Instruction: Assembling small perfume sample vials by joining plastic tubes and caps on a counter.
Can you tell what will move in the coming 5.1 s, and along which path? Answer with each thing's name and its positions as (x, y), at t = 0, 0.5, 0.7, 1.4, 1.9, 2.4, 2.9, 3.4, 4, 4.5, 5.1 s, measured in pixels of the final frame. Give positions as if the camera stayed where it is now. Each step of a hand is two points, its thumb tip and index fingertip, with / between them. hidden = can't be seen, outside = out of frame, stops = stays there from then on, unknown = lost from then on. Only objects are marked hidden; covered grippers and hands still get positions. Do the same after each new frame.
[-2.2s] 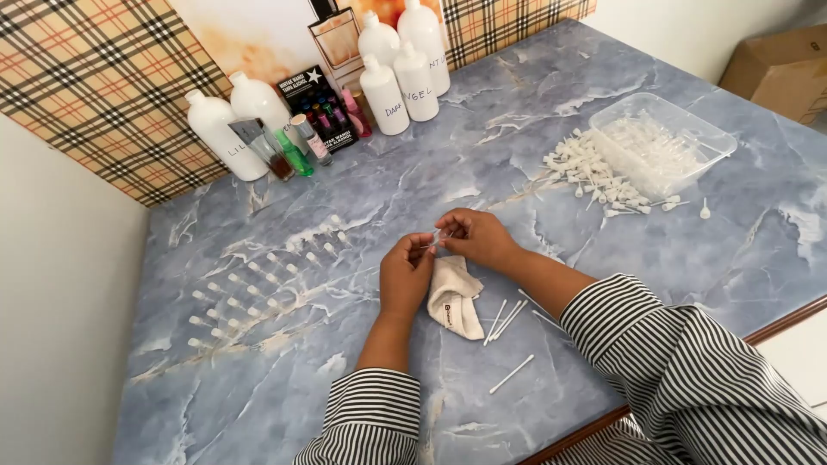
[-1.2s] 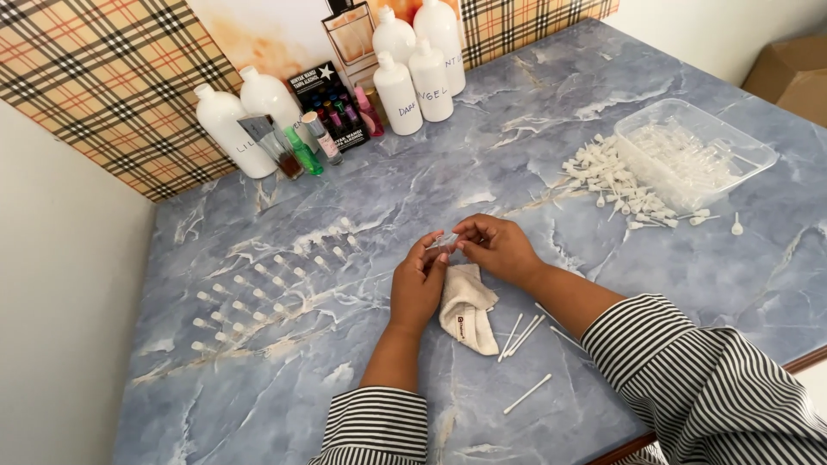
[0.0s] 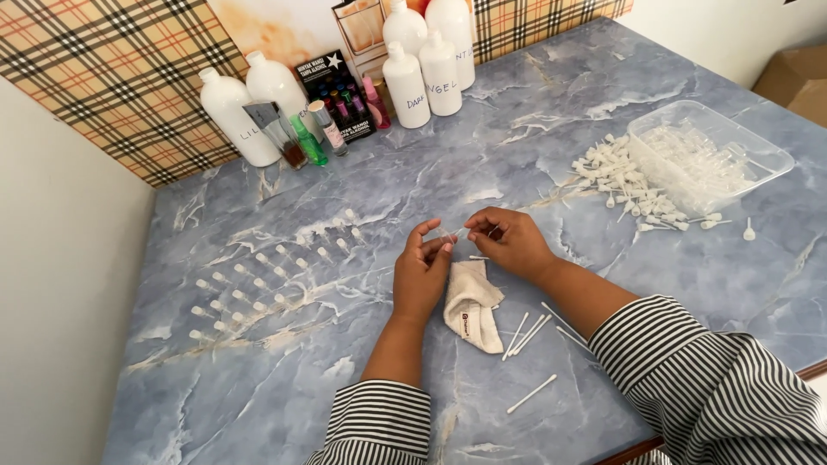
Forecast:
cream cloth with dark logo: (473, 306) (473, 306) (473, 306) (472, 313) (467, 293) (467, 284) (467, 282) (466, 285) (465, 286) (464, 287) (461, 294)
small clear plastic vial: (454, 236) (445, 238) (443, 238) (435, 239) (435, 239) (445, 242) stops
right hand: (473, 237)/(468, 228) (463, 253)/(458, 244) (463, 259)/(461, 252) (463, 311)/(452, 278) (466, 251)/(456, 245) (468, 240)/(474, 225) (469, 238)/(472, 217) (463, 242)/(465, 234) (465, 239)/(469, 234) (464, 243)/(466, 236) (459, 249)/(458, 240)

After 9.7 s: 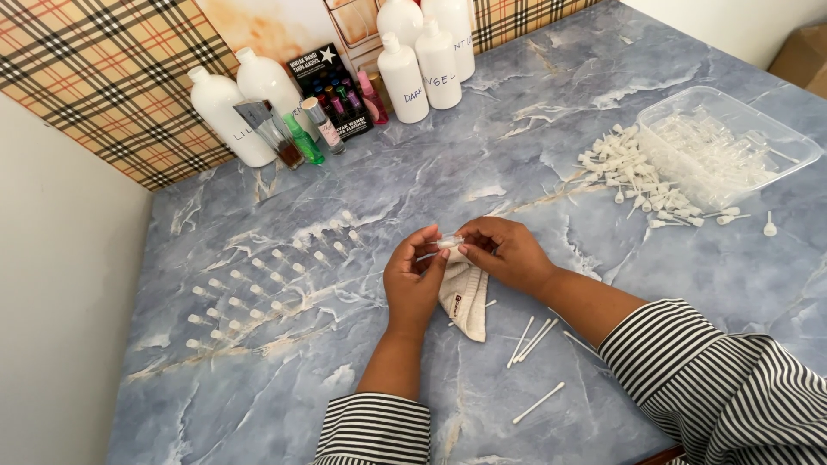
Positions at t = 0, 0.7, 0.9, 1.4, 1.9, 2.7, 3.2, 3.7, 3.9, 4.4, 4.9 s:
left hand: (447, 252)/(435, 230) (450, 252)/(437, 231) (452, 253)/(440, 232) (463, 254)/(452, 238) (448, 247)/(438, 235) (451, 250)/(443, 235) stops

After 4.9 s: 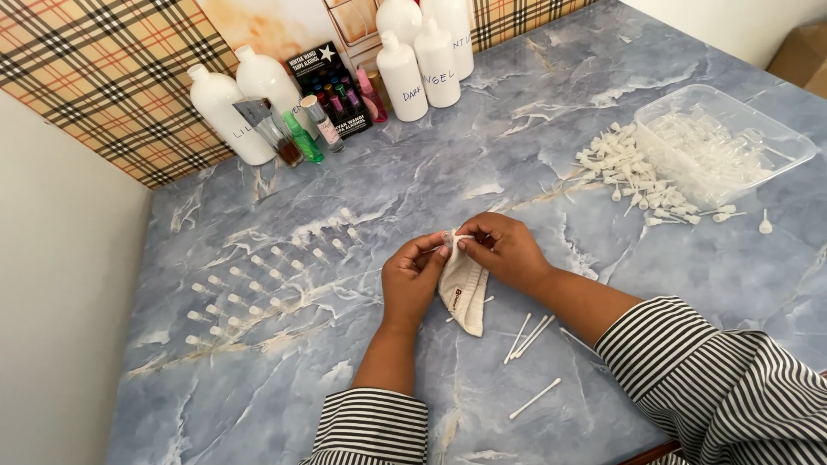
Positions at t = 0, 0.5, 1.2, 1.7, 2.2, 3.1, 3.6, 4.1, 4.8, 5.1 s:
cream cloth with dark logo: (463, 288) (463, 288) (462, 288) (465, 285) (463, 288) (463, 290) (463, 313) (465, 296) stops
small clear plastic vial: (446, 242) (446, 241) (446, 242) (449, 250) (446, 242) (442, 241) (428, 236) (435, 235) (439, 237) (439, 242)
white cotton swab: (492, 242) (492, 242) (492, 242) (492, 242) (492, 242) (492, 242) (492, 242) (486, 240) (481, 243) (465, 233)
left hand: (446, 248)/(442, 232) (453, 252)/(445, 235) (452, 253)/(446, 235) (459, 258)/(452, 243) (448, 248)/(444, 234) (444, 244)/(439, 235) (425, 239)/(426, 228) (433, 240)/(434, 225) (442, 242)/(441, 229) (447, 244)/(445, 232)
right hand: (458, 241)/(459, 232) (457, 244)/(457, 235) (455, 246)/(454, 231) (464, 237)/(466, 231) (455, 243)/(455, 231) (456, 249)/(455, 233) (443, 303)/(435, 288) (481, 234)/(480, 229) (494, 237)/(494, 234) (480, 227)/(482, 229)

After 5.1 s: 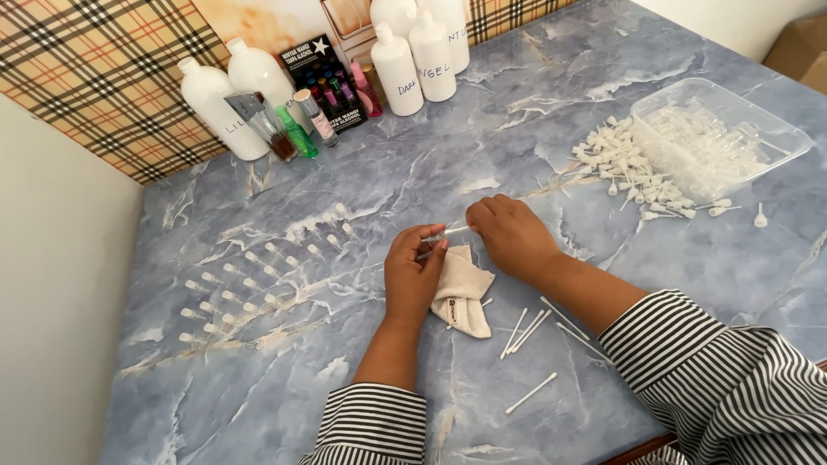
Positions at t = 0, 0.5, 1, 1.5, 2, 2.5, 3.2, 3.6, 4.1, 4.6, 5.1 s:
cream cloth with dark logo: (461, 291) (461, 291) (461, 291) (461, 291) (461, 291) (461, 291) (461, 291) (461, 291) (452, 301) (458, 263) (459, 276)
white cotton swab: (461, 229) (460, 236) (458, 244) (458, 248) (458, 247) (458, 248) (459, 238) (457, 315) (496, 356) stops
left hand: (443, 240)/(441, 227) (458, 251)/(447, 237) (456, 252)/(451, 233) (456, 253)/(451, 233) (455, 252)/(452, 233) (455, 253)/(452, 234) (445, 243)/(444, 228) (429, 233)/(430, 224) (429, 234)/(426, 224) (431, 236)/(427, 225) (444, 241)/(440, 230)
right hand: (476, 223)/(479, 225) (464, 236)/(447, 227) (468, 244)/(450, 208) (468, 249)/(453, 213) (467, 248)/(448, 207) (469, 250)/(451, 205) (472, 242)/(459, 205) (468, 311)/(439, 294) (448, 309)/(441, 279) (468, 232)/(466, 227) (464, 248)/(459, 240)

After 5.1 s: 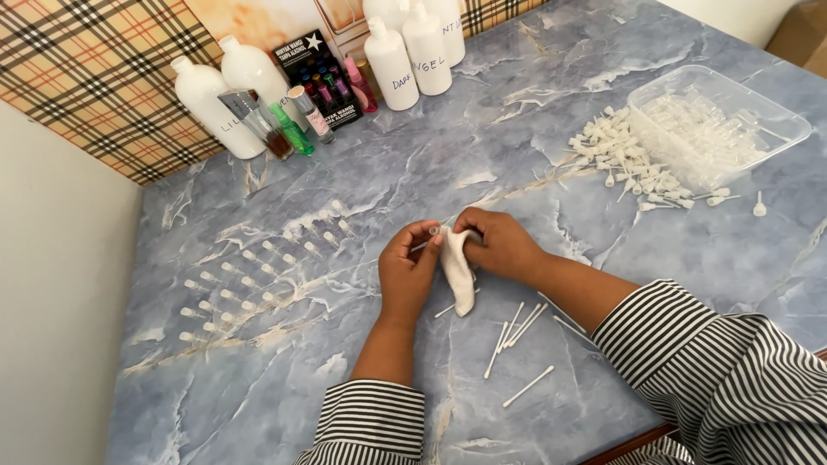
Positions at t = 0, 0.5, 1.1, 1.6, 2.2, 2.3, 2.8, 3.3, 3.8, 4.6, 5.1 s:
cream cloth with dark logo: (457, 270) (450, 311) (447, 310) (449, 305) (449, 302) (448, 303) (444, 295) (473, 282) stops
small clear plastic vial: (433, 234) (435, 238) (436, 237) (435, 239) hidden hidden hidden (499, 181) (597, 184) (591, 174) (519, 183)
white plastic vial cap with stem: hidden hidden hidden hidden hidden hidden hidden hidden (610, 174) (601, 174) (531, 179)
left hand: (442, 235)/(438, 224) (444, 242)/(438, 231) (446, 244)/(436, 227) (448, 249)/(435, 224) (410, 230)/(407, 213) (418, 232)/(415, 215) (417, 234)/(413, 214) (499, 201)/(496, 175) (605, 196)/(603, 176) (597, 178)/(591, 164) (525, 188)/(510, 168)
right hand: (462, 242)/(457, 234) (451, 289)/(449, 290) (446, 288)/(451, 286) (458, 254)/(454, 246) (457, 286)/(475, 278) (451, 310)/(477, 294) (450, 284)/(452, 274) (564, 149)/(564, 139) (624, 171)/(617, 163) (603, 181)/(603, 165) (535, 187)/(530, 145)

